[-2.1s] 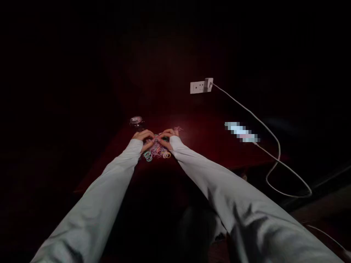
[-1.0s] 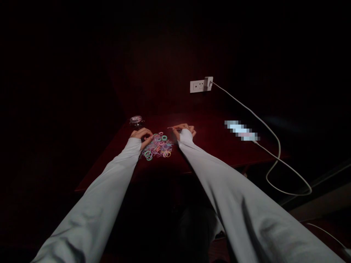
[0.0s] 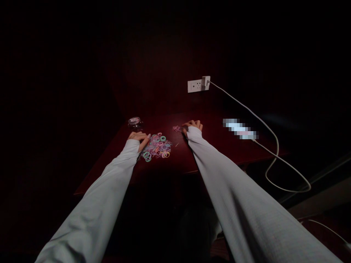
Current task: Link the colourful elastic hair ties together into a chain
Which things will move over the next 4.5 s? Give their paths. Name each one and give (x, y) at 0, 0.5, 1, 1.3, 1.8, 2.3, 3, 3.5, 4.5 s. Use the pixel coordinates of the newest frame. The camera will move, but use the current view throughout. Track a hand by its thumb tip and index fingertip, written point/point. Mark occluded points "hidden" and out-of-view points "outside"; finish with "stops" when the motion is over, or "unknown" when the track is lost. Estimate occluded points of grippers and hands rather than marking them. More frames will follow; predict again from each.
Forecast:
left hand: (150, 135)/(147, 146) (150, 135)/(147, 145) (150, 135)/(147, 145) (150, 135)/(147, 145) (149, 135)/(146, 146) (149, 135)/(146, 145) (138, 131)/(138, 125) (143, 138)/(144, 133) (160, 151)/(158, 137)
right hand: (183, 128)/(181, 127) (182, 131)/(177, 129) (184, 129)/(181, 122) (182, 131)/(178, 130) (180, 132)/(179, 126) (178, 131)/(176, 127) (183, 140)/(180, 130) (169, 135)/(169, 133) (171, 149)/(168, 141)

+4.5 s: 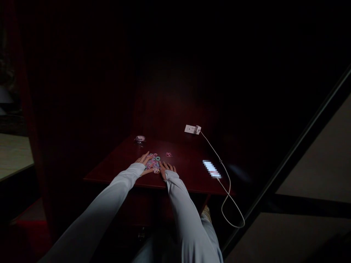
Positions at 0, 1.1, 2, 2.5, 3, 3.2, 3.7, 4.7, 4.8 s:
left hand: (151, 168)/(153, 157) (150, 163)/(153, 162) (147, 166)/(148, 163) (148, 167)/(148, 166) stops

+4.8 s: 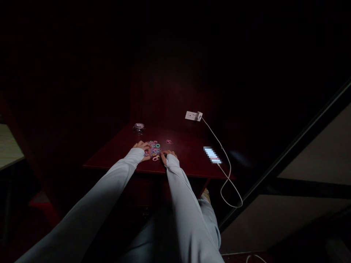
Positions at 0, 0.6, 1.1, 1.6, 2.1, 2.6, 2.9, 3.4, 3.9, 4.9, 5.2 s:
left hand: (148, 157)/(148, 155) (148, 155)/(148, 155) (149, 152)/(148, 153) (149, 152)/(148, 153) (149, 151)/(148, 152) (149, 150)/(149, 151) (148, 148)/(149, 149) (145, 147)/(146, 148) (145, 148)/(149, 146) (150, 148)/(151, 148) (149, 148)/(151, 147)
right hand: (162, 154)/(160, 154) (161, 154)/(160, 154) (161, 154)/(160, 154) (161, 154)/(160, 154) (161, 154)/(160, 154) (158, 151)/(156, 149) (153, 153)/(153, 150) (150, 154)/(150, 152) (152, 153)/(150, 153) (153, 152)/(152, 151) (152, 153)/(152, 150)

